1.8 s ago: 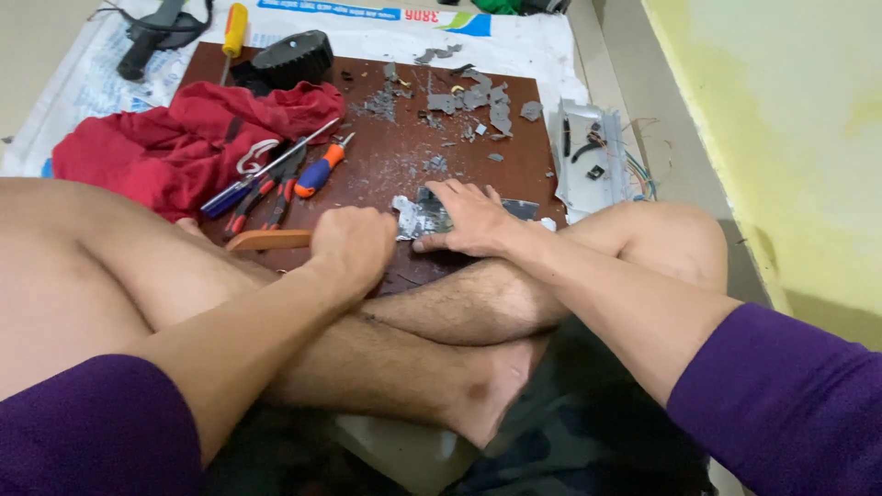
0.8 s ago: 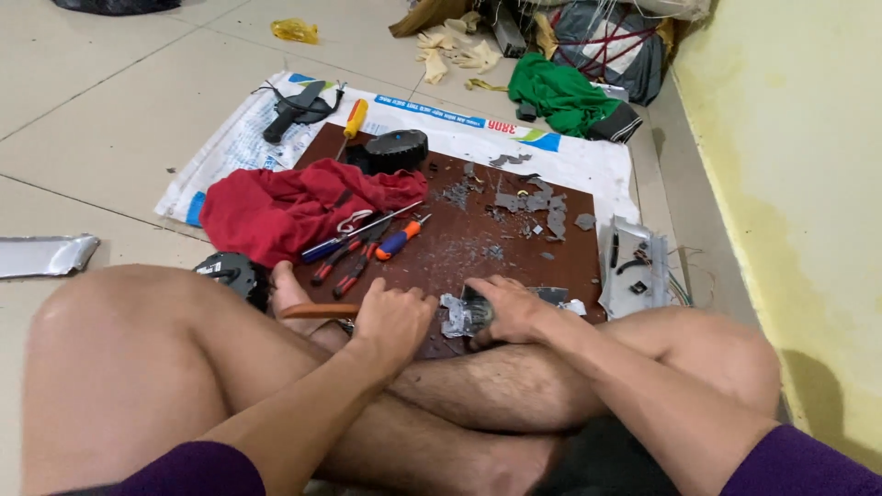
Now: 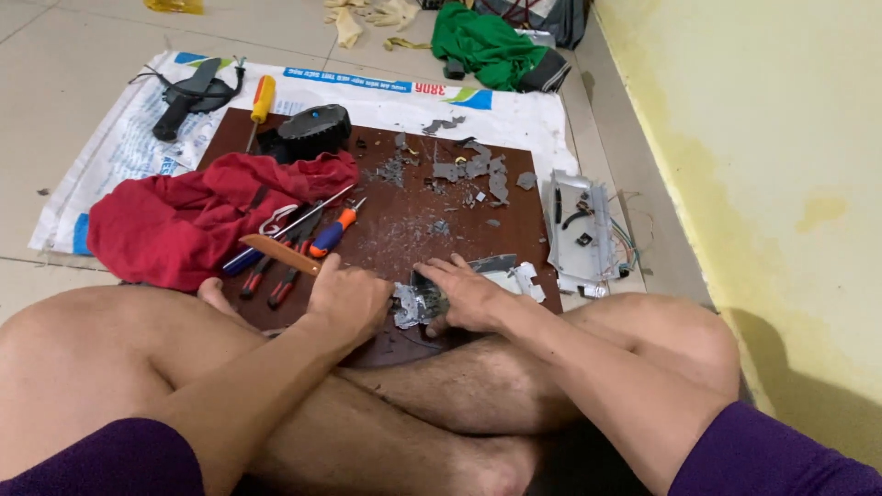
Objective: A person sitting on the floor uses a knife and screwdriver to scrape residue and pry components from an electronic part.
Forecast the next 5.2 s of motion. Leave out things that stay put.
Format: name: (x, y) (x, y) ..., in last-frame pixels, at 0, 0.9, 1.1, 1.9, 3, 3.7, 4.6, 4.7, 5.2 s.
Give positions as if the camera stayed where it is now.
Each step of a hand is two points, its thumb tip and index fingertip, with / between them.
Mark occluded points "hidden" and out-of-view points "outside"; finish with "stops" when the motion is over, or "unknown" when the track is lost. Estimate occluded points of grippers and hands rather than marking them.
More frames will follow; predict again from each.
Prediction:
wooden-handled knife: (316, 267) (346, 252) (339, 255) (306, 275) hidden hidden hidden hidden hidden
silver metal casing: (469, 284) (474, 282) (472, 281) (439, 294) (433, 277) stops
right hand: (430, 345)/(418, 268) (443, 342)/(415, 276) (442, 343)/(413, 274) (416, 327)/(420, 262) (418, 302)/(439, 252) (409, 304)/(429, 254) (417, 298)/(427, 252) (415, 300)/(430, 252) (408, 300)/(428, 249)

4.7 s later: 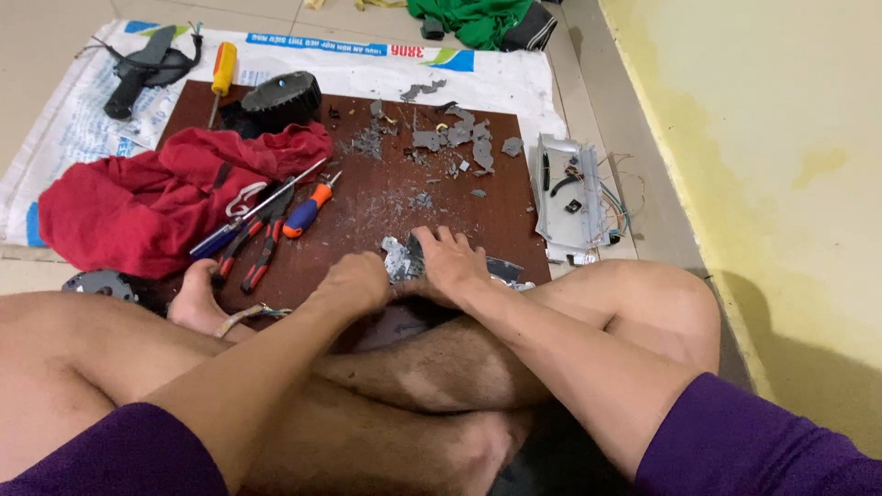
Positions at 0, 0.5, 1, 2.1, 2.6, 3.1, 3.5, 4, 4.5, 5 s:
wooden-handled knife: hidden hidden (273, 251) (306, 241) (313, 242) (310, 244) (308, 244) (285, 262) (260, 282) (306, 271)
silver metal casing: (420, 262) (420, 260) (467, 266) (469, 260) (468, 260) (467, 260) (466, 261) (457, 259) (437, 255) (407, 242)
left hand: (373, 276)/(370, 282) (366, 276)/(363, 278) (344, 262)/(340, 267) (361, 277)/(364, 279) (364, 287)/(368, 287) (361, 286)/(369, 286) (359, 283)/(364, 284) (364, 285)/(362, 283) (350, 287)/(349, 285) (378, 298)/(381, 293)
right hand: (402, 282)/(417, 232) (394, 284)/(415, 230) (417, 324)/(401, 255) (421, 329)/(401, 252) (419, 330)/(399, 252) (419, 330)/(398, 252) (418, 331)/(398, 253) (418, 329)/(395, 255) (431, 266)/(477, 269) (415, 291)/(431, 266)

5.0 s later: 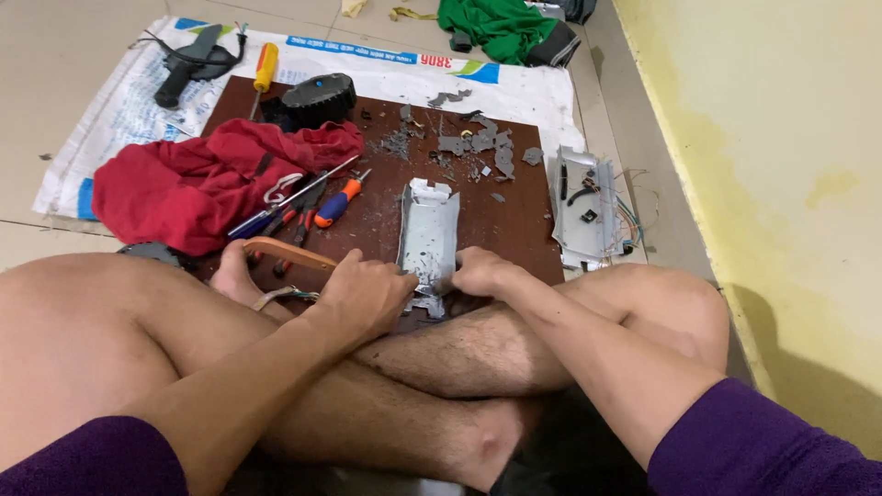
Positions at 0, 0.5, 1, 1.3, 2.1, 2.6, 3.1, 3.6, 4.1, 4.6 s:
wooden-handled knife: (332, 265) (338, 270) (345, 279) (337, 280) (317, 286) (314, 271) (319, 289) (290, 312) (311, 286) (301, 287)
silver metal casing: (429, 244) (428, 243) (427, 244) (426, 243) (465, 199) (484, 201) (473, 203) (446, 219) (446, 215) (442, 204)
left hand: (399, 295)/(401, 291) (392, 297)/(397, 302) (399, 297)/(396, 304) (394, 301)/(393, 309) (388, 279)/(392, 281) (386, 274)/(389, 279) (398, 277)/(401, 275) (375, 284)/(373, 287) (388, 277)/(390, 282) (368, 280)/(367, 288)
right hand: (434, 290)/(449, 269) (448, 291)/(455, 278) (439, 287)/(454, 281) (442, 287)/(453, 279) (458, 243)/(466, 246) (447, 246)/(452, 246) (444, 240)/(453, 251) (424, 261)/(435, 262) (426, 261)/(434, 262) (417, 258)/(431, 255)

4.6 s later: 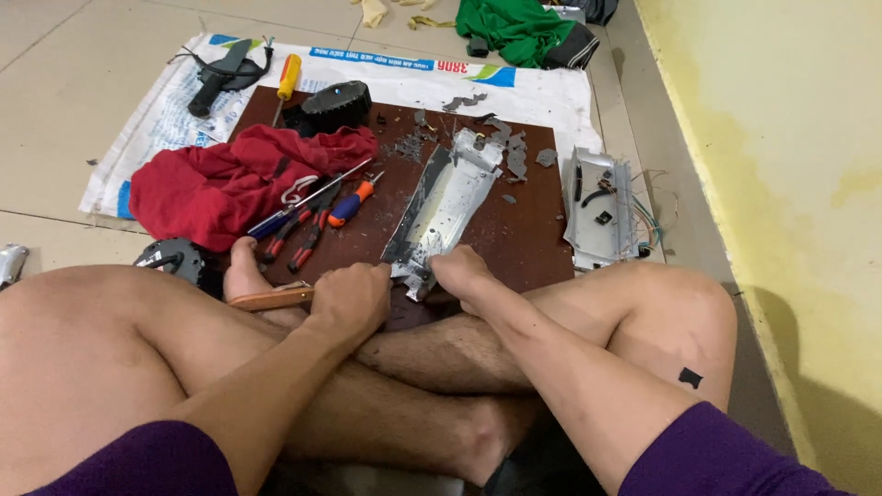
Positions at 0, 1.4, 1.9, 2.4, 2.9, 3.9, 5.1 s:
wooden-handled knife: (310, 295) (303, 315) (316, 306) (314, 307) (316, 308) (318, 330) (303, 313)
silver metal casing: (446, 209) (445, 220) (443, 216) (443, 215) (445, 216) (446, 228) (442, 228)

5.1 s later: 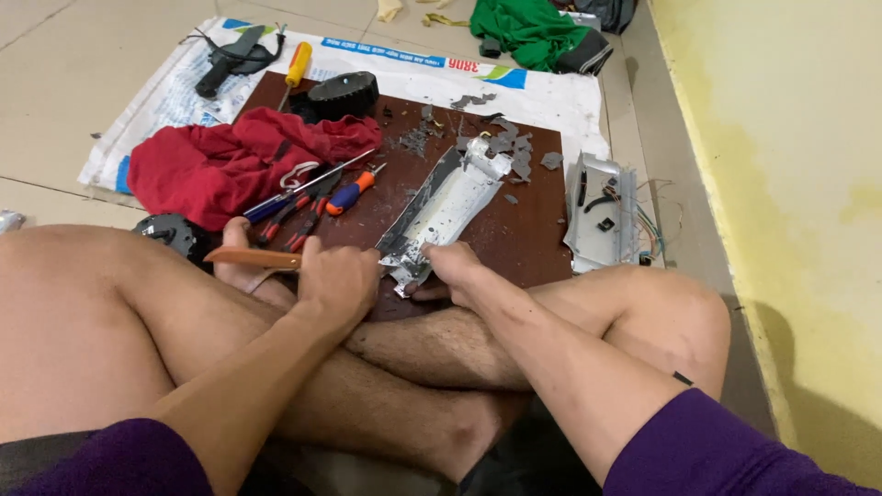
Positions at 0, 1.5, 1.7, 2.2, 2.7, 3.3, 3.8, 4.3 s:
wooden-handled knife: (296, 262) (280, 274) (281, 274) (245, 271) (278, 259) (284, 249) stops
silver metal casing: (445, 212) (442, 230) (430, 218) (421, 219) (435, 222) (460, 219) (451, 229) (442, 229)
long blue-handled screwdriver: (309, 185) (309, 185) (309, 185) (309, 185) (309, 185) (323, 172) (305, 173) (391, 309)
left hand: (361, 269)/(364, 276) (368, 274)/(373, 273) (373, 273)/(374, 271) (365, 235)/(354, 241) (324, 216)/(315, 214) (279, 202)/(274, 193) (304, 187)/(281, 198) (388, 322)/(372, 327)
right hand: (417, 245)/(435, 256) (470, 263)/(481, 249) (478, 236)/(476, 229) (477, 253)/(478, 256) (470, 252)/(479, 252) (487, 260)/(491, 262) (477, 269)/(480, 265) (475, 258)/(470, 252)

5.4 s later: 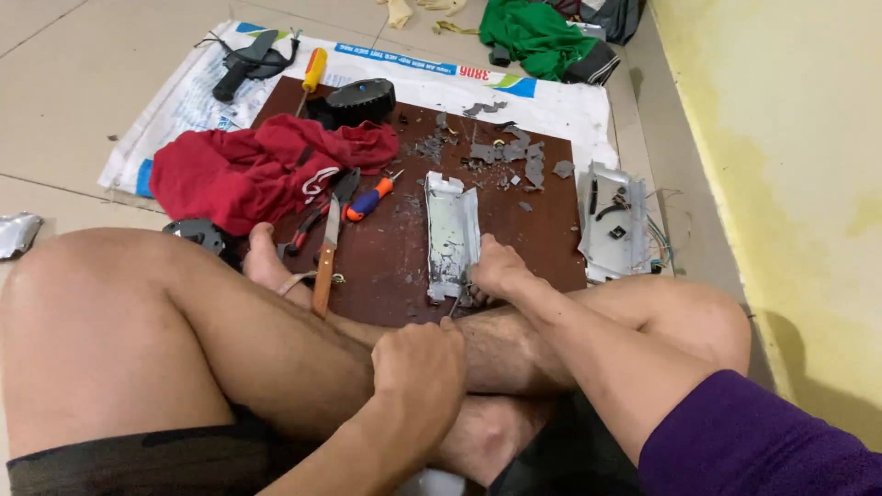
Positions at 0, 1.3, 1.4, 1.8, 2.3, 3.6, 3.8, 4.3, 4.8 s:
silver metal casing: (452, 237) (447, 243) (452, 244) (440, 253) (467, 257) (476, 256) stops
long blue-handled screwdriver: (449, 318) (432, 327) (436, 325) (431, 300) (428, 333) (445, 347) (450, 335) (436, 328) (445, 334)
left hand: (440, 354)/(433, 340) (416, 349)/(414, 343) (421, 340)/(413, 348) (426, 348)/(419, 350) (419, 357)/(414, 361) (448, 378)/(427, 378) (458, 367)/(456, 369) (436, 357)/(436, 360) (434, 355)/(428, 348)
right hand: (478, 270)/(483, 261) (478, 273)/(484, 263) (486, 276)/(486, 264) (488, 279)/(490, 278) (475, 277)/(469, 284) stops

